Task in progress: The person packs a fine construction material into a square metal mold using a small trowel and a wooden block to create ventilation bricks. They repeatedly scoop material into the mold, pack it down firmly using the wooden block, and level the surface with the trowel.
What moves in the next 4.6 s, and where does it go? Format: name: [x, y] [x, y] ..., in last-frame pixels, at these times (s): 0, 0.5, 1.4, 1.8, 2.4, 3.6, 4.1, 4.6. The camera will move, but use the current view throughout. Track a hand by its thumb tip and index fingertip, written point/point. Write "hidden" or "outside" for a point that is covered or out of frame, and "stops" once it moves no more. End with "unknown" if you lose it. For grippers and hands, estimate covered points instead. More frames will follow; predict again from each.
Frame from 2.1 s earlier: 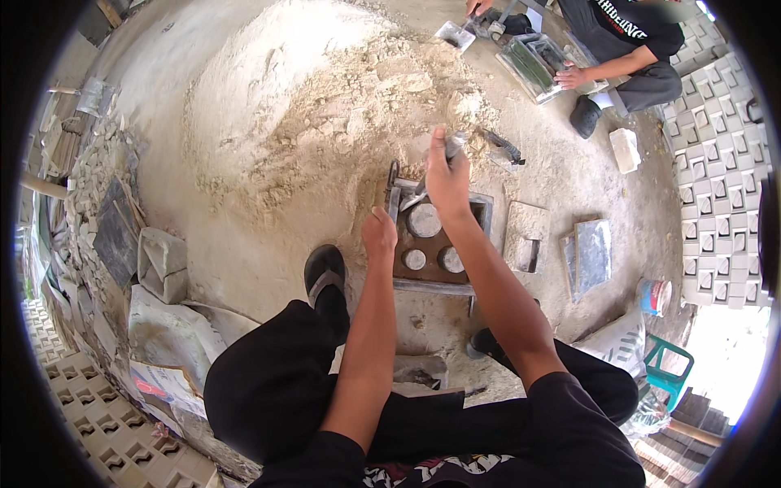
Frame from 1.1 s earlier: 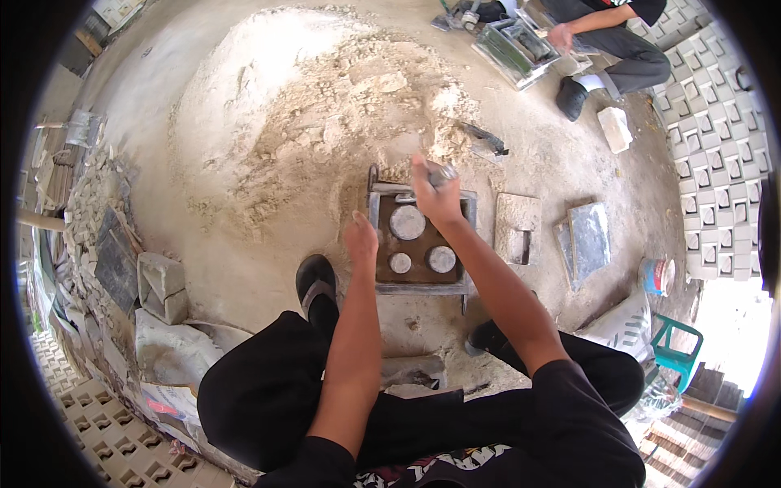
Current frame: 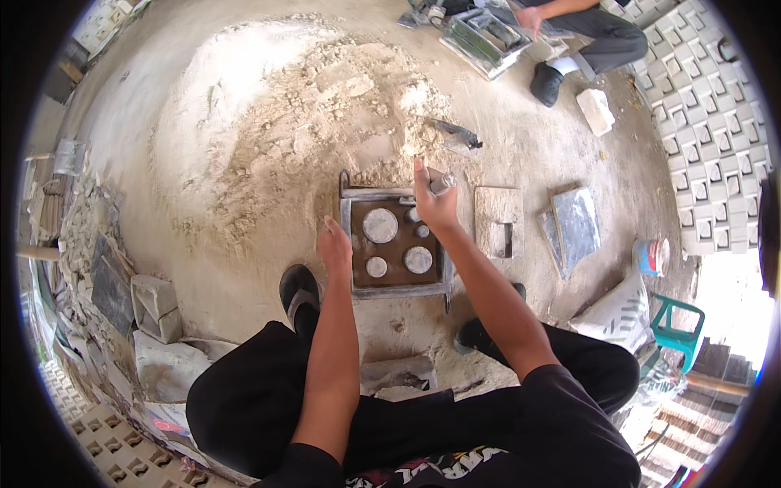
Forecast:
metal tamper with long handle and flat head: [431, 192] [427, 175] [439, 217] [429, 196] [417, 188] [433, 189] [461, 198] [468, 206]
right hand: [421, 157]/[423, 187] [406, 149]/[406, 178] [436, 188]/[427, 213] [423, 165]/[418, 195] [399, 163]/[403, 190] [420, 155]/[426, 179] [465, 167]/[460, 193] [481, 175]/[464, 197]

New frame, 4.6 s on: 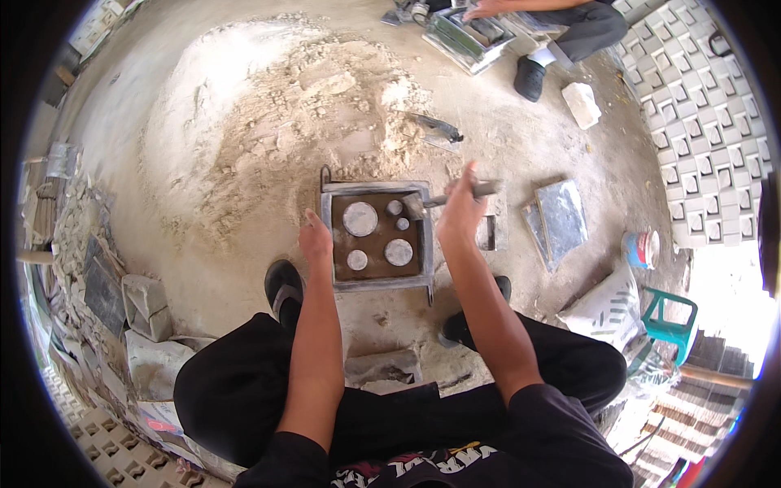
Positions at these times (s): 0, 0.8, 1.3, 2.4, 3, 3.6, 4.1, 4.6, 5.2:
metal tamper with long handle and flat head: [451, 196] [455, 204] [425, 198] [430, 201] [432, 191] [432, 176] [451, 195] [462, 193] [462, 190]
right hand: [465, 165]/[448, 188] [456, 173]/[460, 203] [417, 172]/[423, 194] [436, 177]/[438, 199] [469, 143]/[481, 173] [430, 151]/[453, 170] [487, 158]/[486, 191] [514, 156]/[514, 183] [515, 157]/[515, 181]

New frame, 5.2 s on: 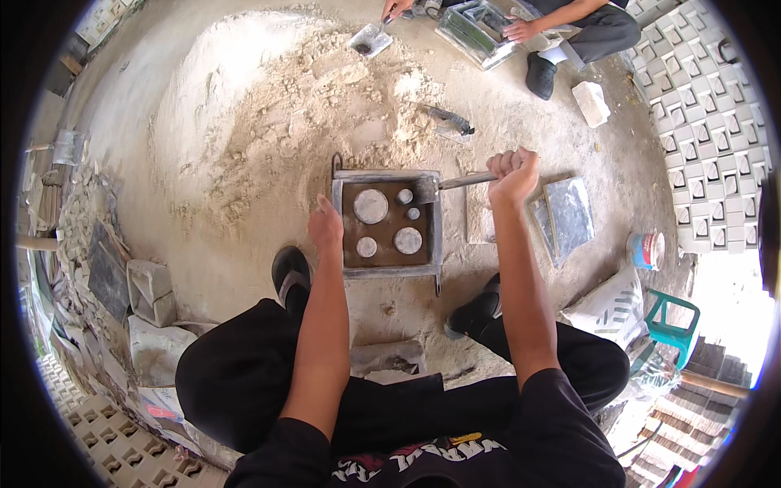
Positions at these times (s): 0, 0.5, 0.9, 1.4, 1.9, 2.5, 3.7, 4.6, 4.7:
metal tamper with long handle and flat head: [470, 181] [482, 190] [483, 191] [467, 172] [465, 179] [458, 181] [423, 212] [361, 197] [360, 189]
left hand: [321, 196]/[326, 215] [321, 196]/[327, 213] [320, 196]/[325, 213] [319, 196]/[326, 213] [324, 194]/[330, 213] [331, 208]/[326, 210] [410, 218]/[402, 199] [318, 208]/[336, 202] [324, 210]/[338, 212]
right hand: [522, 150]/[522, 174] [546, 171]/[545, 189] [542, 173]/[541, 191] [517, 132]/[522, 159] [508, 143]/[512, 166] [458, 148]/[454, 177] [436, 152]/[435, 195] [358, 140]/[356, 175] [359, 136]/[358, 171]

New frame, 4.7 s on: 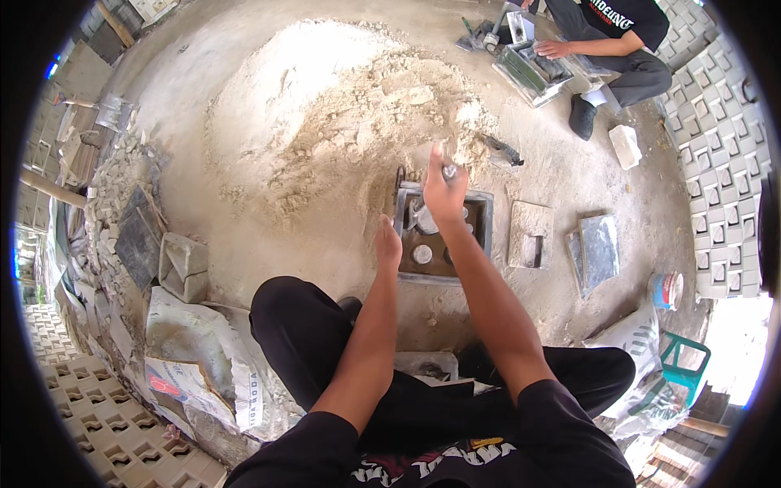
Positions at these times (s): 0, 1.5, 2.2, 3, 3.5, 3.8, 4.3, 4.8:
metal tamper with long handle and flat head: [433, 193] [439, 188] [431, 210] [433, 243] [425, 258] [425, 248] [427, 243] [435, 237]
left hand: [382, 215]/[391, 219] [386, 225]/[389, 238] stops
right hand: [439, 146]/[432, 177] [433, 160]/[439, 187] [417, 191]/[427, 215] [431, 229]/[434, 254] [422, 243]/[427, 266] [424, 227]/[424, 251] [421, 222]/[424, 247] [438, 214]/[435, 242]

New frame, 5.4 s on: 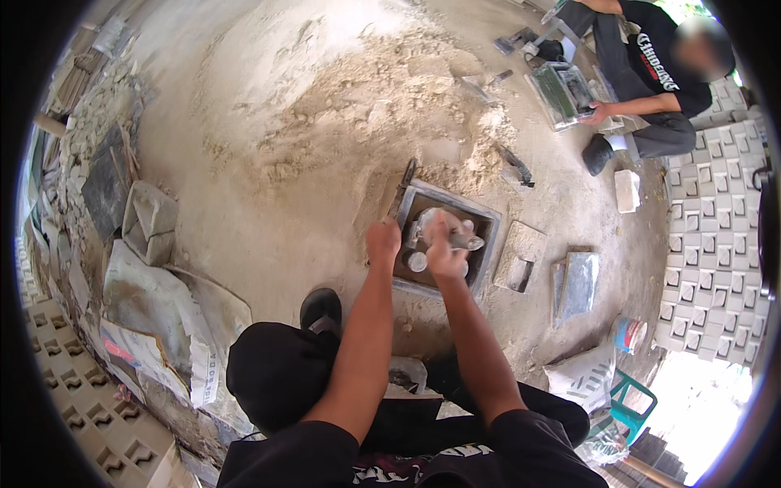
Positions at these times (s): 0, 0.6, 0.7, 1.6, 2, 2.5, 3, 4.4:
metal tamper with long handle and flat head: [444, 239] [438, 198] [448, 184] [475, 202] [465, 191] [462, 200] [478, 203] [518, 223]
right hand: [445, 211]/[441, 242] [442, 164]/[436, 189] [443, 158]/[440, 179] [477, 169]/[465, 189] [464, 162]/[463, 190] [462, 166]/[457, 193] [482, 172]/[474, 200] [538, 198]/[524, 222]

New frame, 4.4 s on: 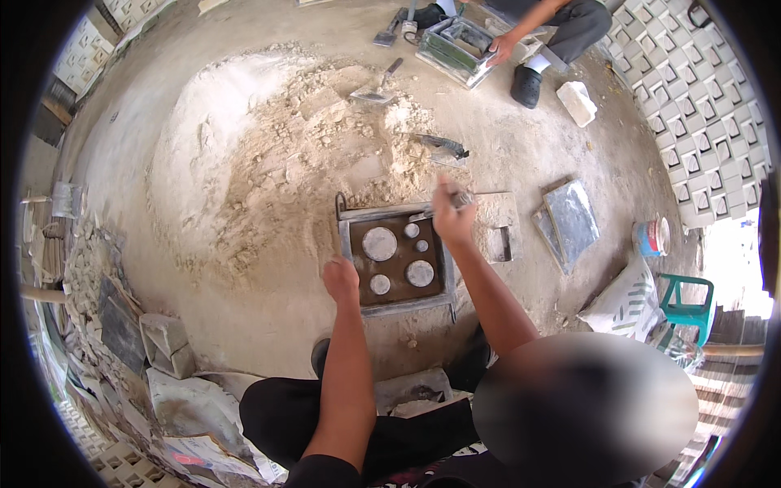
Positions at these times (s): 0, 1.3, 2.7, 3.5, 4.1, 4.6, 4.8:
metal tamper with long handle and flat head: [442, 207] [412, 208] [378, 213] [405, 201] [424, 198] [443, 190] [442, 190]
right hand: [448, 173]/[448, 203] [395, 180]/[393, 202] [357, 185]/[362, 213] [380, 178]/[388, 206] [396, 174]/[402, 199] [426, 166]/[432, 193] [430, 171]/[432, 197]

